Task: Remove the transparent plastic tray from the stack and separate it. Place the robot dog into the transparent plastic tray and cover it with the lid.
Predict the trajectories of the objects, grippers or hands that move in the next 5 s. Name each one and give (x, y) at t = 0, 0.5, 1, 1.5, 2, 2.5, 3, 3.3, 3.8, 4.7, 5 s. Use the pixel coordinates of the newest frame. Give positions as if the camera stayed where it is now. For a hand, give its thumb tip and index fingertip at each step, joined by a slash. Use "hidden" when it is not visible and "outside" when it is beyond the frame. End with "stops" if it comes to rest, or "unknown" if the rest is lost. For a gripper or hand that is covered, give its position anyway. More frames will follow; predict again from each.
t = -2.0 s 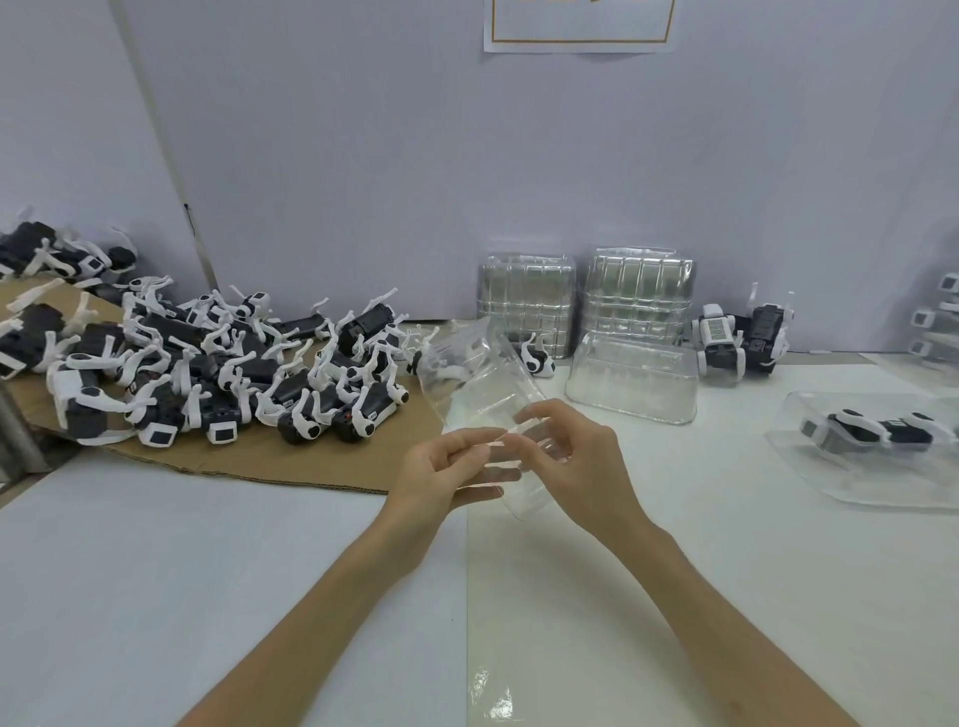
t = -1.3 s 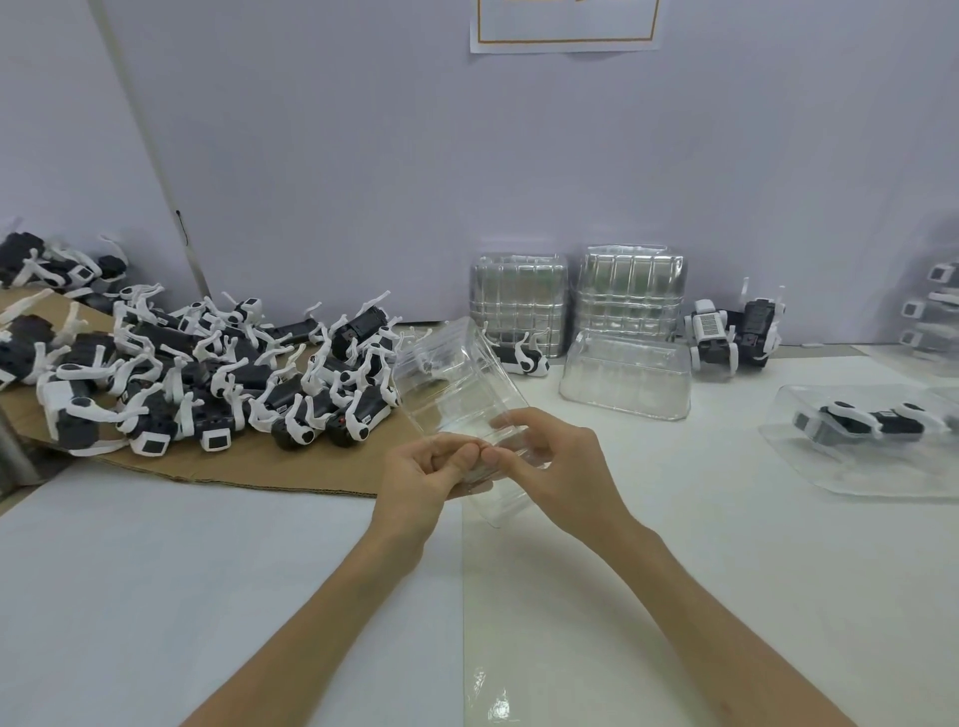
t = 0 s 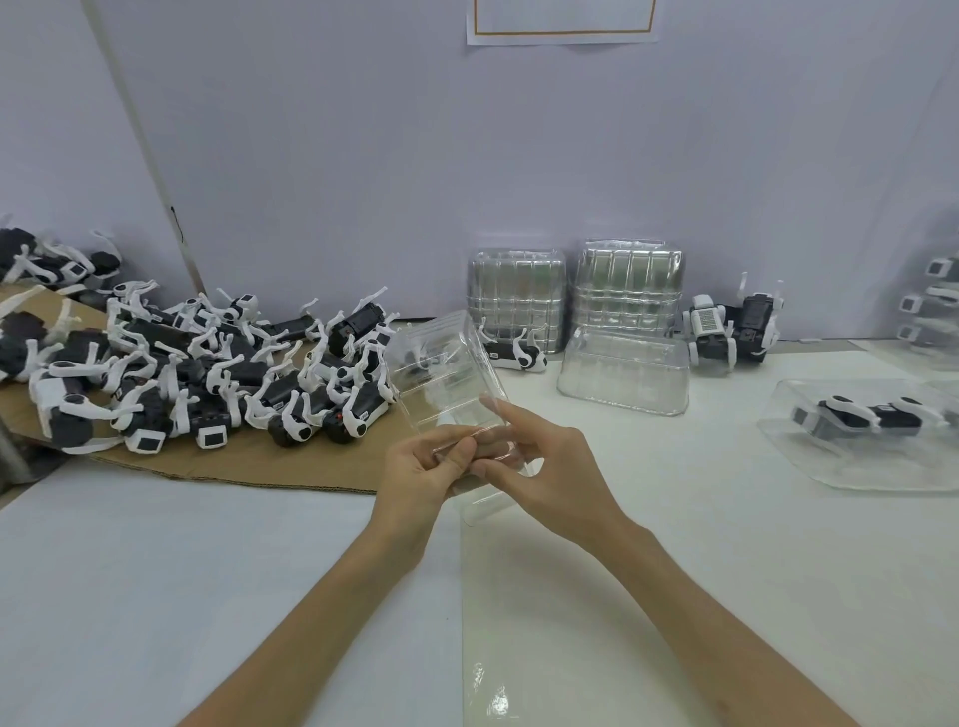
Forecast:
clear plastic tray: (456, 409) (457, 411) (486, 401) (460, 397) (471, 398) (464, 399) (453, 406) (464, 408) (483, 392) (553, 504) (553, 504)
clear plastic tray: (458, 406) (460, 408) (489, 398) (463, 394) (475, 394) (536, 367) (620, 337) (617, 362) (624, 369) stops
black and white robot dog: (357, 409) (357, 409) (357, 409) (357, 409) (357, 409) (357, 409) (357, 409) (357, 409) (357, 409) (465, 342) (614, 326)
left hand: (474, 438)/(492, 429) (473, 443)/(484, 437) (502, 450)/(498, 411) (476, 432)/(509, 423) (492, 454)/(489, 456) (445, 429)/(457, 420) (411, 433)/(416, 431) (416, 438)/(423, 438) (444, 447)/(454, 446) (453, 363)/(455, 366) (599, 380)/(594, 383)
right hand: (469, 461)/(479, 385) (466, 469)/(476, 396) (500, 423)/(511, 429) (472, 461)/(492, 453) (475, 450)/(487, 449) (547, 394)/(554, 378) (638, 331)/(635, 300) (642, 351)/(639, 311) (532, 404)/(526, 383) (613, 376)/(602, 374) (603, 352)/(573, 351)

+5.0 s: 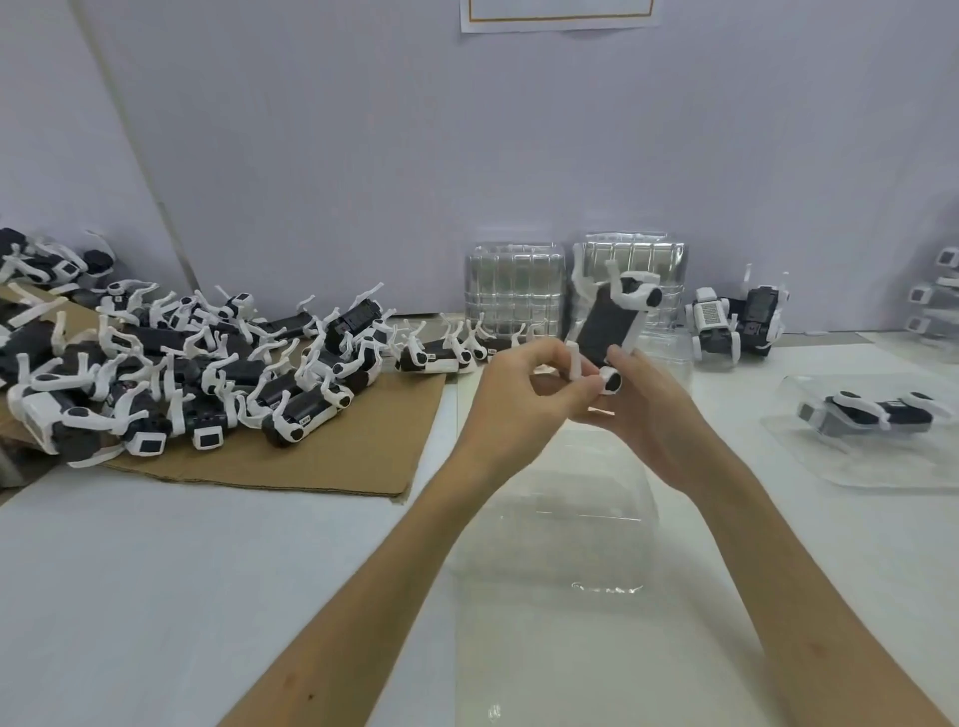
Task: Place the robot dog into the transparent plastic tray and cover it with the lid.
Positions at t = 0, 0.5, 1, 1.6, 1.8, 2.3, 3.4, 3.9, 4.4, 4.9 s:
clear plastic tray: (554, 510) (554, 510) (532, 490) (535, 489) (535, 490) (536, 477) (504, 427) (453, 421) (477, 421) (472, 416)
black and white robot dog: (611, 322) (578, 358) (532, 429) (539, 447) (539, 450) (530, 448) (500, 414) (458, 401) (485, 407) (475, 400)
left hand: (596, 379)/(591, 382) (476, 456)/(487, 421) (465, 435)/(475, 399) (472, 437)/(493, 427) (476, 437)/(493, 429) (482, 435)/(464, 408) (483, 414)/(432, 381) (446, 406)/(380, 384) (484, 421)/(405, 368) (459, 404)/(390, 368)
right hand: (602, 349)/(570, 348) (595, 376)/(566, 360) (559, 403)/(540, 406) (562, 404)/(550, 409) (578, 427)/(550, 409) (570, 407)/(583, 423) (549, 409)/(562, 359) (509, 489)/(470, 447) (502, 493)/(492, 466) (484, 479)/(478, 455)

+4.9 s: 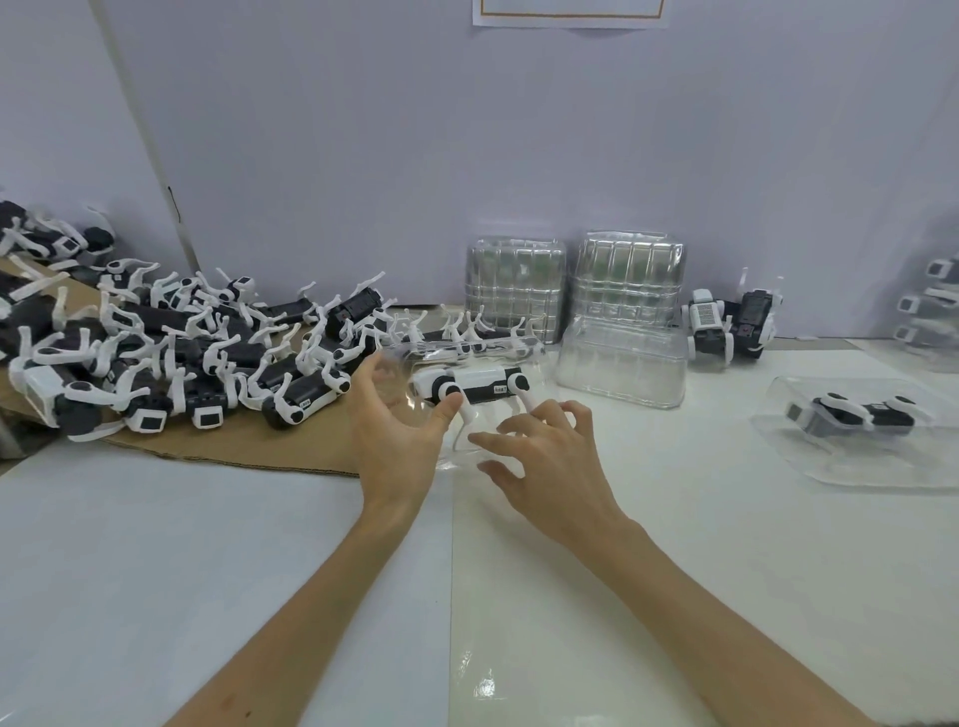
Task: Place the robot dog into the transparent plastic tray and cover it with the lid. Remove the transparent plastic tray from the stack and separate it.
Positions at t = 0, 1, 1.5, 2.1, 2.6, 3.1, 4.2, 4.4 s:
clear plastic tray: (474, 402) (554, 452) (663, 452) (823, 445) (887, 430) stops
clear plastic tray: (622, 361) (622, 361) (622, 361) (622, 361) (622, 361) (612, 372) (474, 387) (475, 387)
small stack of clear plastic trays: (622, 364) (622, 364) (622, 364) (622, 364) (622, 364) (612, 375) (471, 386) (472, 387)
black and white robot dog: (477, 385) (547, 425) (646, 427) (810, 421) (882, 414) stops
clear tray packed with a robot dog: (854, 417) (854, 417) (854, 417) (940, 410) outside outside stops
left hand: (460, 390)/(393, 353) (471, 411)/(477, 402) (420, 402)/(449, 406) (430, 407)/(453, 412) (449, 421)/(465, 422) (470, 443)/(497, 449) (486, 421)/(501, 404) (484, 420)/(501, 401)
right hand: (481, 465)/(476, 442) (488, 427)/(477, 401) (512, 420)/(555, 390) (693, 415)/(695, 401) (715, 405)/(729, 382) (614, 381)/(623, 362) (503, 424)/(507, 397) (503, 421)/(502, 399)

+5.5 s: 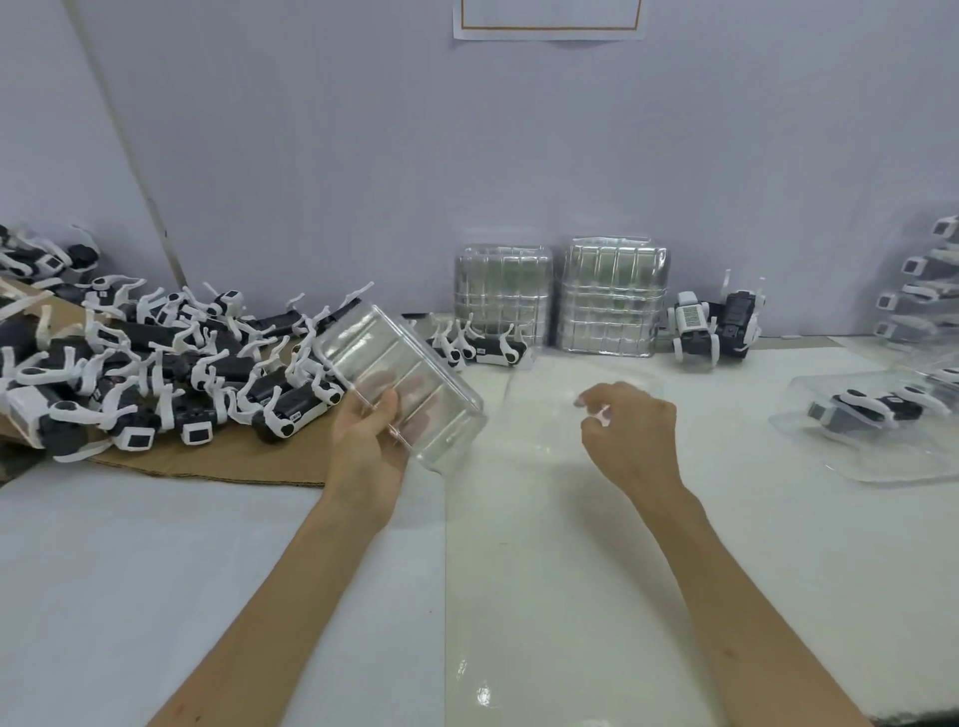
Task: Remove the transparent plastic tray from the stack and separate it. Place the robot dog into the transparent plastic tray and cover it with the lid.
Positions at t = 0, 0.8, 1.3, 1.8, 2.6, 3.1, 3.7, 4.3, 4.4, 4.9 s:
clear plastic tray: (577, 417) (496, 460) (496, 460) (496, 460) (496, 460) (496, 460) (496, 460) (498, 479) (499, 479) (507, 475)
small stack of clear plastic trays: (402, 385) (509, 294) (597, 362) (605, 369) stops
black and white robot dog: (490, 348) (490, 348) (490, 348) (476, 341) (473, 321) (402, 350) (505, 387) (496, 433) (497, 438) (514, 445)
left hand: (400, 394)/(399, 376) (480, 427)/(490, 410) (496, 461)/(500, 457) (455, 456)/(470, 460) (449, 400)/(396, 344) (441, 379)/(448, 361) (445, 434)/(450, 408) (442, 432)/(462, 415) (442, 433)/(462, 420) (457, 434)/(436, 418)
right hand: (592, 421)/(570, 408) (545, 342)/(534, 304) (629, 378)/(616, 342) (497, 358)/(514, 321) (509, 278)/(494, 256) (448, 336)/(396, 278) (522, 411)/(525, 359) (527, 439)/(496, 418) (532, 439)/(495, 419) (570, 387)/(568, 409)

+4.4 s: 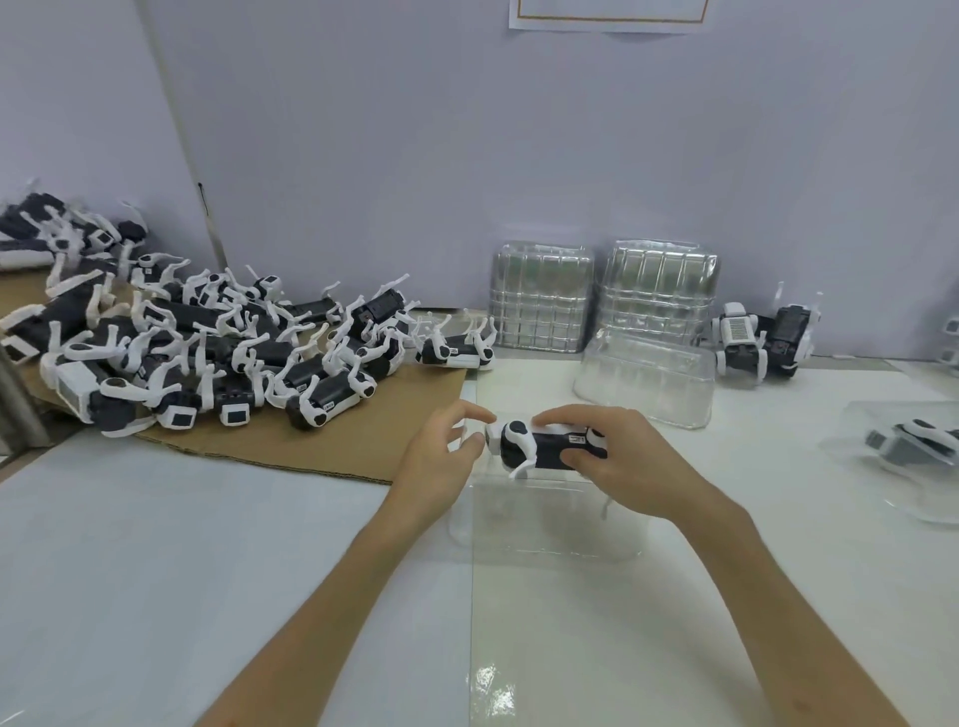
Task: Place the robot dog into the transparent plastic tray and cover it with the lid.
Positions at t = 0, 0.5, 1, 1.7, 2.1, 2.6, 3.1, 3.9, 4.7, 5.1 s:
clear plastic tray: (548, 492) (552, 487) (544, 426) (531, 419) (531, 426) (494, 414) (520, 420) (503, 419) stops
black and white robot dog: (545, 447) (557, 454) (541, 408) (526, 404) (525, 415) (497, 400) (522, 405) (507, 400) (513, 405) (516, 407)
left hand: (476, 434)/(497, 422) (490, 435)/(469, 417) (516, 408)/(473, 363) (509, 413)/(455, 351) (498, 414)/(480, 386) (486, 403)/(429, 380) (518, 420)/(456, 374) (502, 409)/(435, 374) (508, 413)/(438, 377) (498, 411)/(430, 381)
right hand: (569, 447)/(532, 423) (613, 396)/(606, 418) (586, 411)/(597, 348) (567, 420)/(597, 347) (568, 408)/(587, 360) (585, 432)/(553, 394) (535, 485)/(509, 437) (518, 490)/(492, 454) (521, 491)/(504, 446) (521, 490)/(509, 460)

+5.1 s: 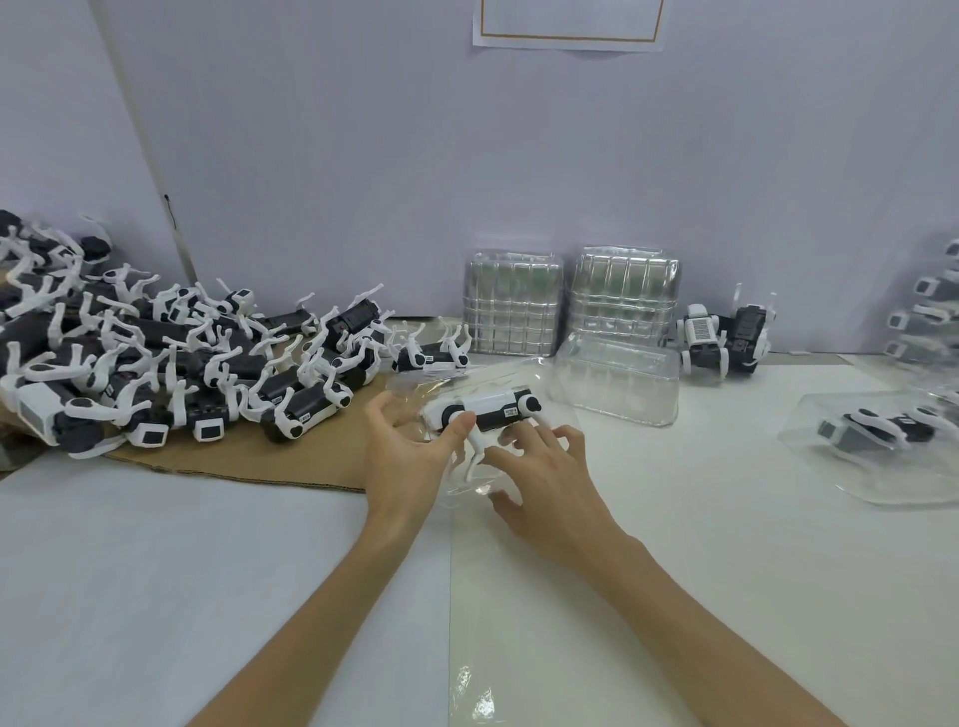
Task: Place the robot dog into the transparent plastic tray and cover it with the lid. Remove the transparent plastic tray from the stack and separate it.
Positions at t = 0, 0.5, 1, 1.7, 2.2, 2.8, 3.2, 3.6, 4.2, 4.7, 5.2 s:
clear plastic tray: (878, 447) (878, 447) (878, 447) (878, 447) (878, 447) outside outside outside stops
clear plastic tray: (477, 426) (478, 423) (505, 428) (622, 468) (753, 459) (836, 456) (889, 444) (879, 443) stops
small stack of clear plastic trays: (614, 379) (614, 379) (614, 379) (614, 379) (614, 379) (614, 379) (614, 379) (619, 376) (541, 400) (502, 406) (484, 409)
black and white robot dog: (878, 430) (878, 430) (878, 430) (878, 430) (878, 430) (943, 420) outside stops
black and white robot dog: (484, 411) (481, 408) (502, 412) (613, 448) (746, 436) (826, 433) (882, 424) stops
left hand: (471, 415)/(404, 389) (461, 402)/(408, 379) (447, 416)/(424, 397) (475, 421)/(470, 399) (443, 417)/(448, 401) (447, 420)/(451, 404) (465, 434)/(470, 418) (499, 488)/(512, 474) (505, 461)/(509, 453) (481, 427)/(501, 423) (478, 436)/(489, 431)
right hand: (496, 492)/(483, 463) (493, 495)/(479, 459) (501, 488)/(494, 442) (517, 457)/(496, 440) (604, 415)/(585, 384) (691, 425)/(705, 416) (741, 433)/(752, 421) (602, 412)/(612, 347) (531, 387)/(539, 388) (484, 436)/(511, 406) (486, 441)/(496, 409)

